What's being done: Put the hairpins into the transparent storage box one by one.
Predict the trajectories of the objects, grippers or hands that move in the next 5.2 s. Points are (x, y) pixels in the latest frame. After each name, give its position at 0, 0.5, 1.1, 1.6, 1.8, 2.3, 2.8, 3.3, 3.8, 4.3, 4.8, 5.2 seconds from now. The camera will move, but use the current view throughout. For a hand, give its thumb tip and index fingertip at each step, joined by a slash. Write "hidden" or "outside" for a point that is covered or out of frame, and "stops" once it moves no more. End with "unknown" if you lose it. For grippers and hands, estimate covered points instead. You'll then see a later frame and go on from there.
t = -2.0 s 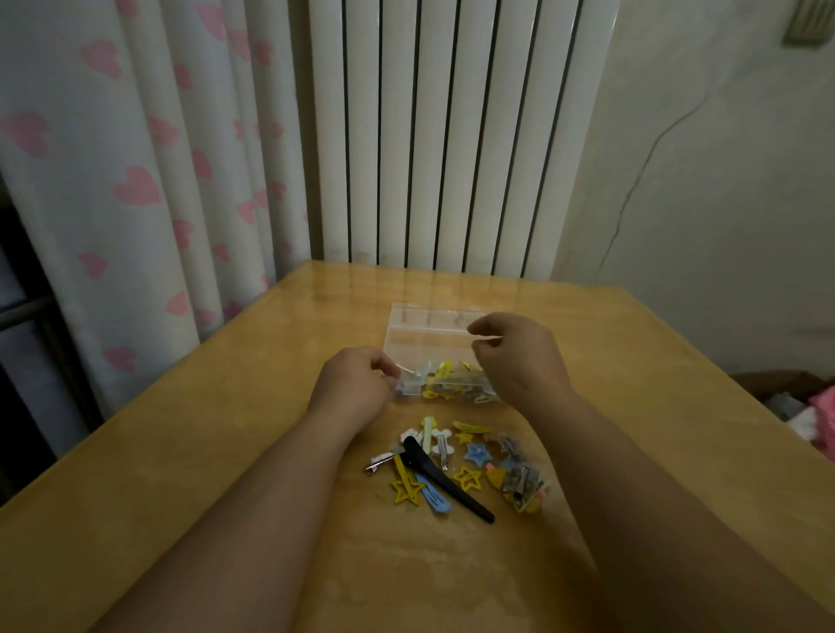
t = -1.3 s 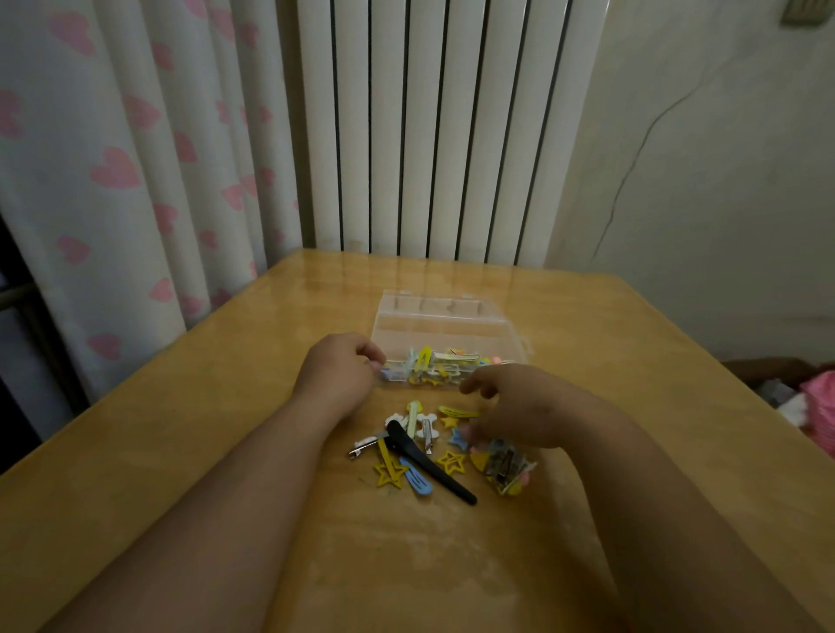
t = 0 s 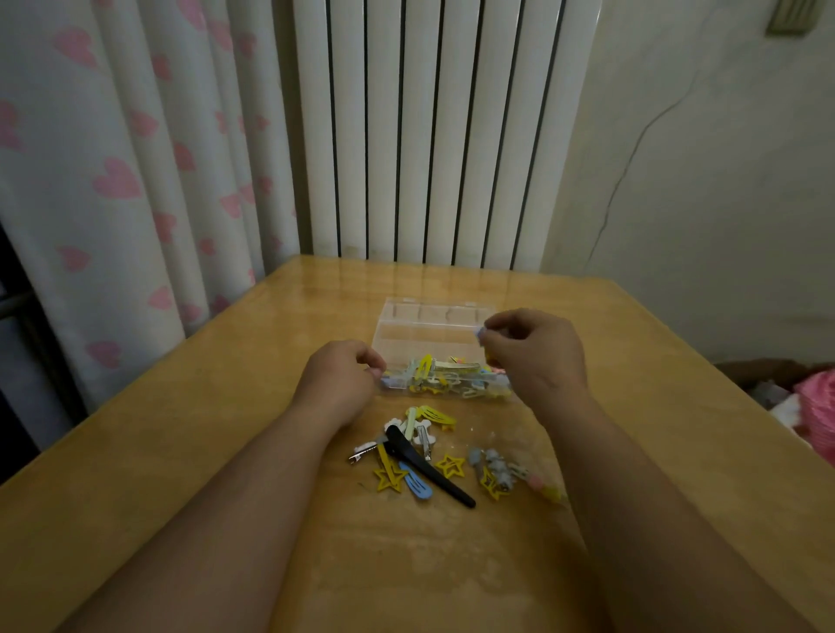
long black hair clip: (427, 469) (427, 469) (427, 469) (427, 469) (427, 469) (427, 469) (427, 469) (427, 469) (427, 469) (404, 452) (456, 341) (471, 351)
blue star hair clip: (484, 335) (458, 359) (458, 359) (458, 359) (458, 359) (458, 359) (458, 359) hidden hidden hidden hidden hidden
bunch of white and pale green clips: (419, 429) (419, 429) (419, 429) (424, 436) (424, 438) (436, 435) (440, 399) (456, 366) (456, 366) (456, 366) hidden hidden
yellow snap clip: (436, 416) (436, 416) hidden hidden hidden (448, 423) (447, 431) stops
right hand: (481, 331)/(482, 332) (487, 336)/(478, 331) (414, 412)/(397, 378) (427, 430)/(404, 424) (439, 446)/(387, 418) (427, 454)/(420, 431) (436, 410)/(424, 386) (474, 354)/(473, 322) (415, 419)/(415, 396) (404, 458)/(394, 432) (448, 348)/(447, 334) (488, 341)/(479, 329)

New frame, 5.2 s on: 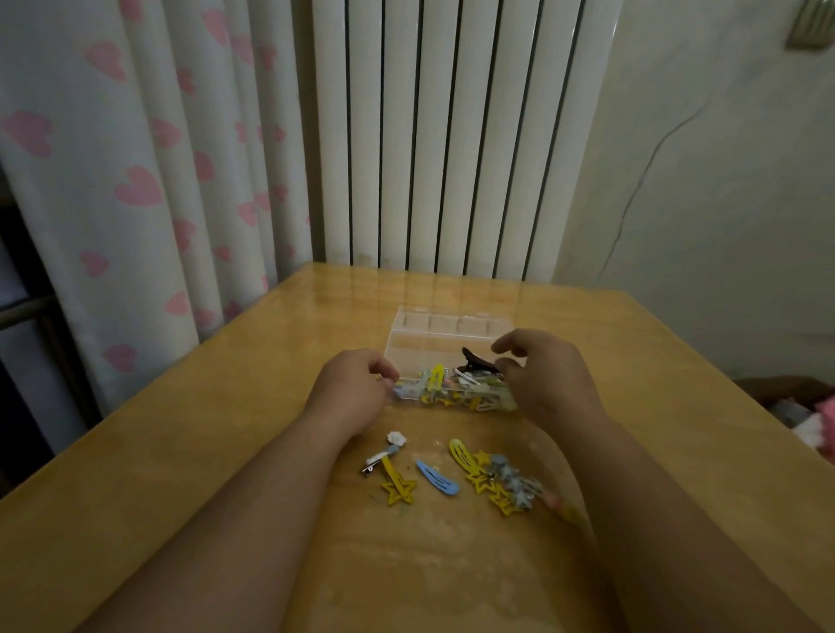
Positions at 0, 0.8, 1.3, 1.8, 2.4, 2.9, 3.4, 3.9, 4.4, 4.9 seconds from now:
yellow star clip and silver clip bunch: (390, 474) (390, 474) (412, 470) (440, 404) (455, 319) hidden hidden hidden hidden hidden
white flower hair clip: (395, 439) (395, 439) (395, 439) (395, 439) (395, 439) (395, 439) (444, 459) hidden hidden hidden
blue snap clip: (437, 478) (437, 478) (437, 478) (437, 478) (437, 478) (437, 478) (437, 478) (463, 497) (464, 454) (479, 363)
right hand: (502, 354)/(493, 342) (377, 491)/(363, 423) (401, 468)/(395, 461) (439, 398)/(439, 389) (468, 309)/(463, 299) (452, 341)/(440, 341) (456, 441)/(426, 452) (449, 496)/(424, 471) (454, 450)/(446, 444) (474, 358)/(475, 356)

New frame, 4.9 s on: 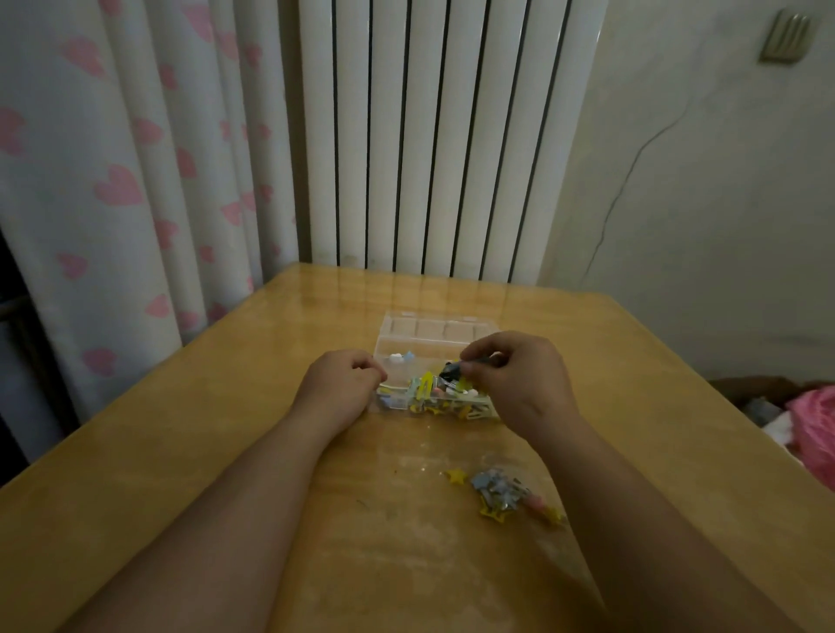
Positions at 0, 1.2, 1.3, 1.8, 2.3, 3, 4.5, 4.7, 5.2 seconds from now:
blue snap clip: (465, 367) (413, 363) (413, 363) (413, 363) (413, 363) (413, 363) hidden hidden hidden
bunch of grey-blue star clips: (498, 489) (498, 489) (498, 489) (498, 489) (498, 489) (478, 455) (421, 360) (421, 360) hidden
right hand: (460, 361)/(461, 359) (447, 322)/(427, 322) (450, 322)/(432, 319) (463, 392)/(456, 385) (491, 531)/(446, 449) (470, 465)/(450, 455) (462, 341)/(443, 331) (476, 334)/(458, 332) (480, 471)/(476, 450)

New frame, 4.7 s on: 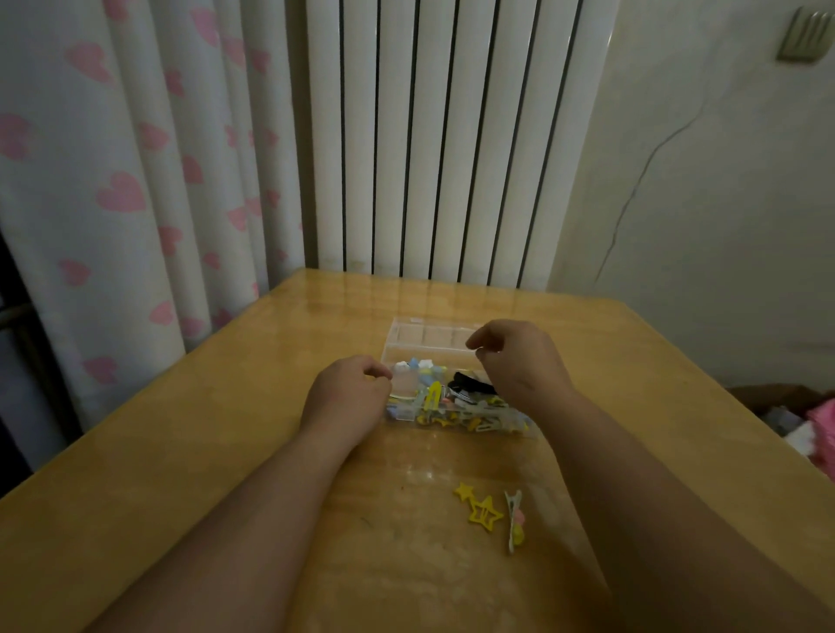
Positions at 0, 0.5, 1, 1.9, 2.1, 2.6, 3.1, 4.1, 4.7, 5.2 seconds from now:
yellow star clip and pink-yellow clip bunch: (500, 518) (500, 518) (503, 533) (503, 531) (506, 526) (509, 528) (507, 522) (465, 356) hidden hidden
right hand: (488, 345)/(469, 342) (494, 491)/(489, 467) (466, 508)/(453, 496) (462, 528)/(459, 492) (460, 519)/(460, 493) (465, 507)/(469, 498) (477, 500)/(466, 497) (474, 327)/(467, 321) (462, 432)/(458, 424) (468, 515)/(450, 491)

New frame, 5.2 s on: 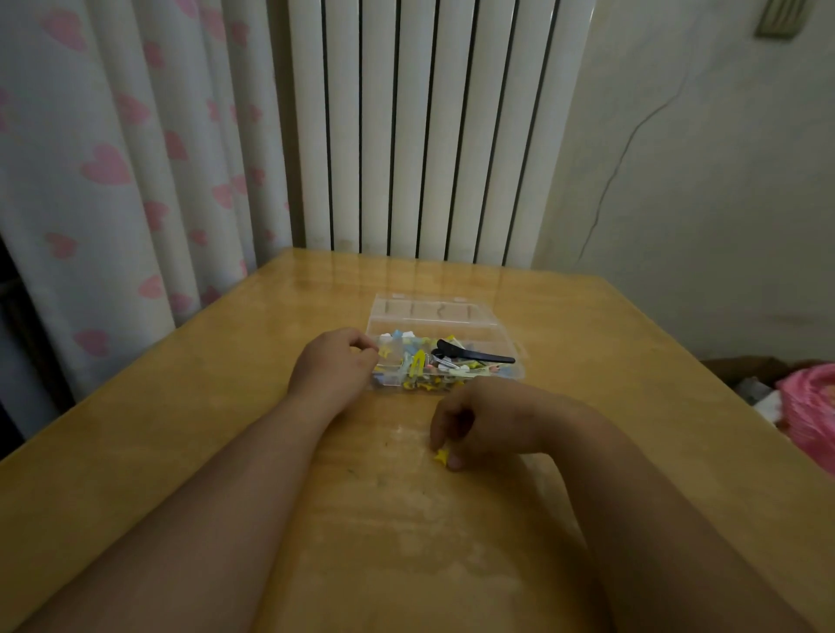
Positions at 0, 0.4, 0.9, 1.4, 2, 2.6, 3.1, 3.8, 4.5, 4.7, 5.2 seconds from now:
small solid yellow star clip: (442, 456) (445, 458) (444, 457) (442, 448) (441, 441) (444, 428) (443, 431) hidden hidden hidden hidden
left hand: (368, 348)/(378, 347) (366, 348)/(378, 348) (367, 347)/(379, 348) (367, 347)/(378, 348) (373, 343)/(377, 341) (451, 443)/(443, 425) (444, 431)/(446, 420) (448, 431)/(444, 420) (426, 431)/(454, 397) (425, 430)/(453, 392) (432, 413)/(454, 388)
right hand: (445, 464)/(429, 444) (446, 462)/(430, 442) (441, 468)/(432, 451) (441, 455)/(441, 439) (442, 447)/(433, 432) (459, 432)/(444, 430) (468, 417)/(463, 425) (468, 414)/(466, 418) (464, 408)/(462, 414) stops

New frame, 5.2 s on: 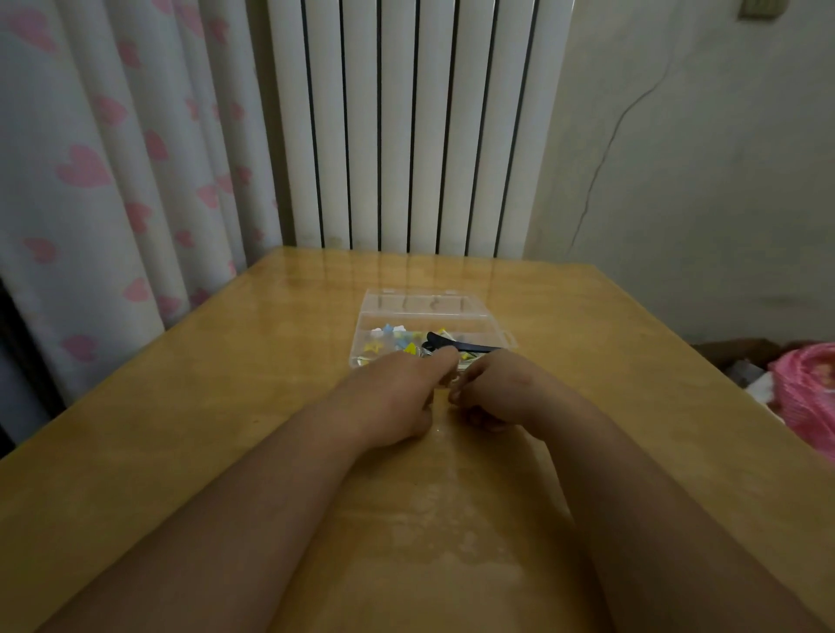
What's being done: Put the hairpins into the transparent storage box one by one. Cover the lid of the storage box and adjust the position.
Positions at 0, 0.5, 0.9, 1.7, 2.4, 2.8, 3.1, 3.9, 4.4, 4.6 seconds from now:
transparent storage box: (429, 338) (429, 338) (429, 338) (427, 340) (423, 373) stops
long black hair clip: (461, 345) (461, 345) (461, 345) (461, 345) (461, 345) (461, 345) (461, 345) (463, 319) (443, 359) (443, 359)
small solid yellow star clip: hidden (423, 352) (446, 297) hidden hidden hidden hidden hidden hidden hidden
left hand: (423, 405)/(444, 379) (414, 343)/(408, 328) (363, 329)/(375, 315) (352, 327)/(359, 306) (359, 332)/(352, 306) (348, 339)/(357, 316) (351, 332)/(333, 300) (352, 334)/(338, 304) (353, 342)/(346, 306) (349, 338)/(356, 310)
right hand: (457, 397)/(455, 405) (432, 350)/(426, 347) (457, 294)/(447, 292) (496, 343)/(490, 325) (482, 339)/(487, 321) (493, 338)/(484, 321) (483, 334)/(480, 318) (458, 315)/(455, 301) (495, 329)/(493, 317) (489, 349)/(492, 325)

